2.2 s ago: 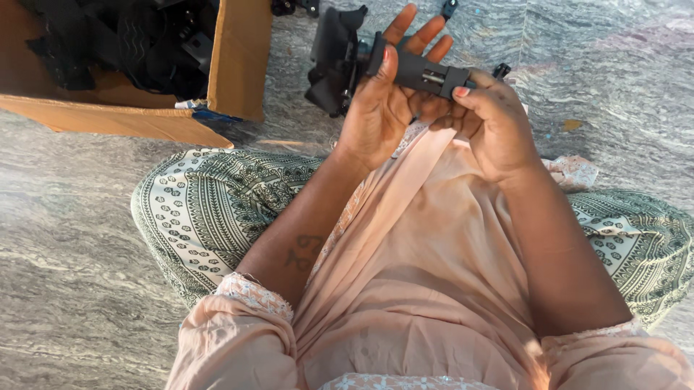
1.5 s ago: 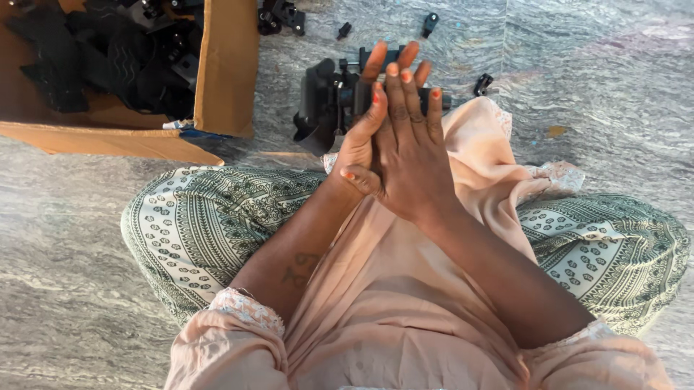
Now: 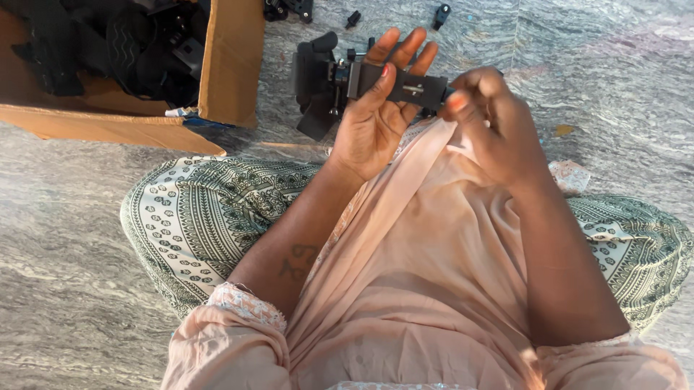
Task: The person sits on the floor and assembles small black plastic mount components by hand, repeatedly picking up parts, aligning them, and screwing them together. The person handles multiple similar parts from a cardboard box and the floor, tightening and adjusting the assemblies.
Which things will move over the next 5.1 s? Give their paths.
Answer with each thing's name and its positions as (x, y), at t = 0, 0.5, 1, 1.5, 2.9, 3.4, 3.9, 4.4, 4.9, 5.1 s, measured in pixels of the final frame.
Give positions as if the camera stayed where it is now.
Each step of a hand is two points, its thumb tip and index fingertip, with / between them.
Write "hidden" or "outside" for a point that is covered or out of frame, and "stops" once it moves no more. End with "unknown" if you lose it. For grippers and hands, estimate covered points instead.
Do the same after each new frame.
right hand: (462, 96)/(451, 96) (449, 99)/(450, 99) (449, 98)/(449, 98) (444, 104)/(448, 99) (443, 110)/(451, 89) (445, 112)/(453, 96) (445, 106)/(451, 92) (452, 96)/(448, 96) (455, 94)/(447, 107) (447, 104)/(448, 99)

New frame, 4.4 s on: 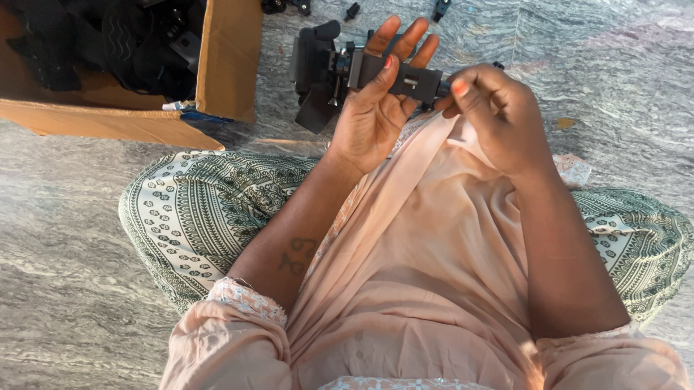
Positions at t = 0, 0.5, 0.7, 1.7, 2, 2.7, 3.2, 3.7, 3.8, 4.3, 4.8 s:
right hand: (453, 90)/(449, 90) (456, 87)/(448, 100) (448, 98)/(449, 92) (447, 93)/(445, 85) (453, 91)/(449, 91) (456, 84)/(442, 103) (452, 88)/(451, 89) (444, 99)/(451, 90) (443, 100)/(447, 97) (454, 86)/(444, 100) (452, 94)/(446, 87)

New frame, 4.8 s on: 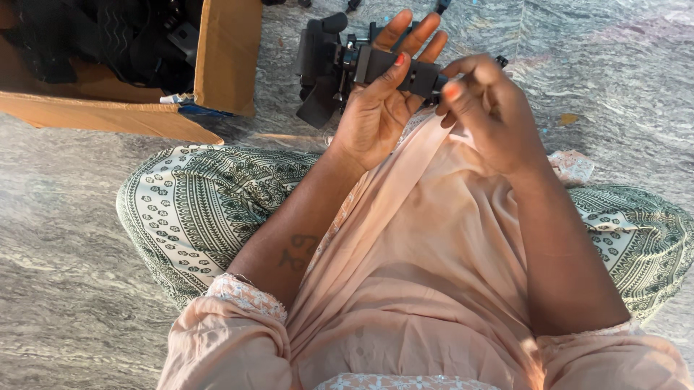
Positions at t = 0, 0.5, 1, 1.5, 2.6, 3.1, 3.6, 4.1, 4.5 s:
black phone clamp mount with strap: (373, 68) (373, 67) (374, 68) (373, 67) (376, 67) (376, 67) (379, 64) (389, 44) outside
left hand: (401, 60)/(405, 21) (400, 61)/(404, 22) (401, 60)/(405, 21) (401, 60)/(405, 20) (404, 63)/(410, 24) (405, 64)/(413, 25) (413, 66)/(416, 17) (442, 83)/(425, 28) outside
right hand: (452, 89)/(447, 82) (440, 100)/(451, 82) (446, 86)/(446, 90) (442, 90)/(446, 74) (437, 95)/(446, 88) (439, 92)/(445, 94) (445, 89)/(439, 97) (450, 102)/(426, 116) (420, 110)/(404, 119)

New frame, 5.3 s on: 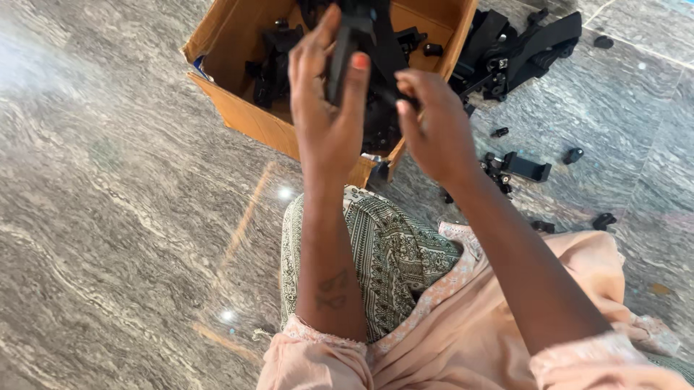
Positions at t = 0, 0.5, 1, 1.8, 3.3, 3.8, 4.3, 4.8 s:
black phone clamp mount with strap: (356, 54) (336, 94) stops
small black mount adapter: hidden hidden hidden (506, 200) (525, 188) (515, 180) (498, 181) (498, 183)
black thumb screw: hidden hidden hidden hidden (457, 163) (474, 168) (492, 177) (494, 178)
left hand: (358, 62)/(331, 17) (375, 49)/(365, 21) (523, 172)/(527, 149) (468, 215)/(477, 187) (450, 171)/(452, 156) (474, 180)/(483, 148) (489, 182)/(495, 170) (490, 182)/(496, 169)
right hand: (405, 109)/(408, 82) (413, 101)/(402, 95) (551, 203)/(549, 193) (505, 223)/(506, 203) (512, 185)/(523, 178) (505, 184)/(514, 175) (494, 192)/(498, 179) (499, 186)/(502, 179)

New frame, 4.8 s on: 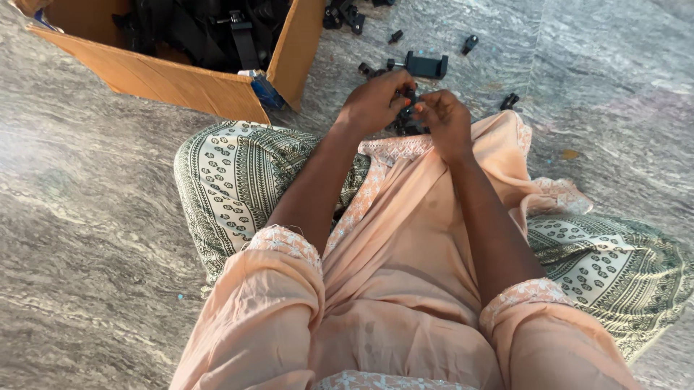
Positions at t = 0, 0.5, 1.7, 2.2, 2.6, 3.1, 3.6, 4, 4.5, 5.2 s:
small black mount adapter: (415, 102) (415, 97) (417, 101) (428, 91) (426, 85) (417, 90) (422, 84) (424, 83) (420, 89) (417, 92)
black thumb screw: (408, 95) (408, 91) (409, 98) (418, 89) (416, 84) (406, 86) (411, 82) (413, 82) (408, 89) (408, 90)
left hand: (404, 101)/(408, 86) (406, 96)/(411, 83) (407, 105)/(411, 89) (417, 96)/(406, 97) (411, 87)/(401, 93) (399, 92)/(402, 83) (408, 89)/(401, 91) (410, 87)/(402, 82) (400, 90)/(402, 92) (407, 87)/(402, 83)
right hand: (419, 106)/(422, 99) (414, 106)/(418, 97) (426, 100)/(420, 123) (442, 84)/(430, 110) (427, 90)/(426, 89) (415, 99)/(419, 89) (423, 88)/(416, 93) (429, 87)/(426, 78) (424, 92)/(420, 87) (412, 96)/(410, 87)

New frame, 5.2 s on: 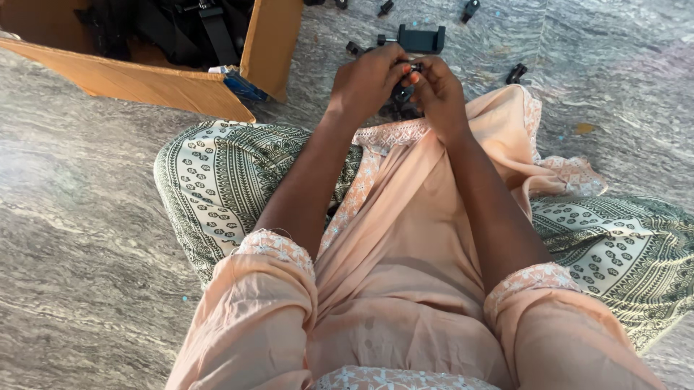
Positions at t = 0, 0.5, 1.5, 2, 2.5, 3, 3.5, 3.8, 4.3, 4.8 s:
black thumb screw: (408, 68) (405, 75) (403, 69) (407, 71) (403, 75) (406, 70) (402, 72) (403, 71) (403, 70) (387, 65)
left hand: (406, 65)/(400, 60) (399, 70)/(390, 75) (402, 60)/(397, 65) (403, 64)/(394, 73) (401, 58)/(405, 46) (404, 69)/(395, 68) (400, 63)/(393, 67) (400, 77)/(407, 63) (399, 64)/(401, 45) (375, 63)/(386, 53)
right hand: (413, 75)/(410, 64) (407, 83)/(412, 75) (404, 81)/(414, 74) (410, 79)/(420, 76) (405, 86)/(417, 77) (407, 80)/(419, 76) (403, 84)/(417, 77) (407, 81)/(421, 75) (404, 79)/(418, 74) (425, 67)/(422, 60)

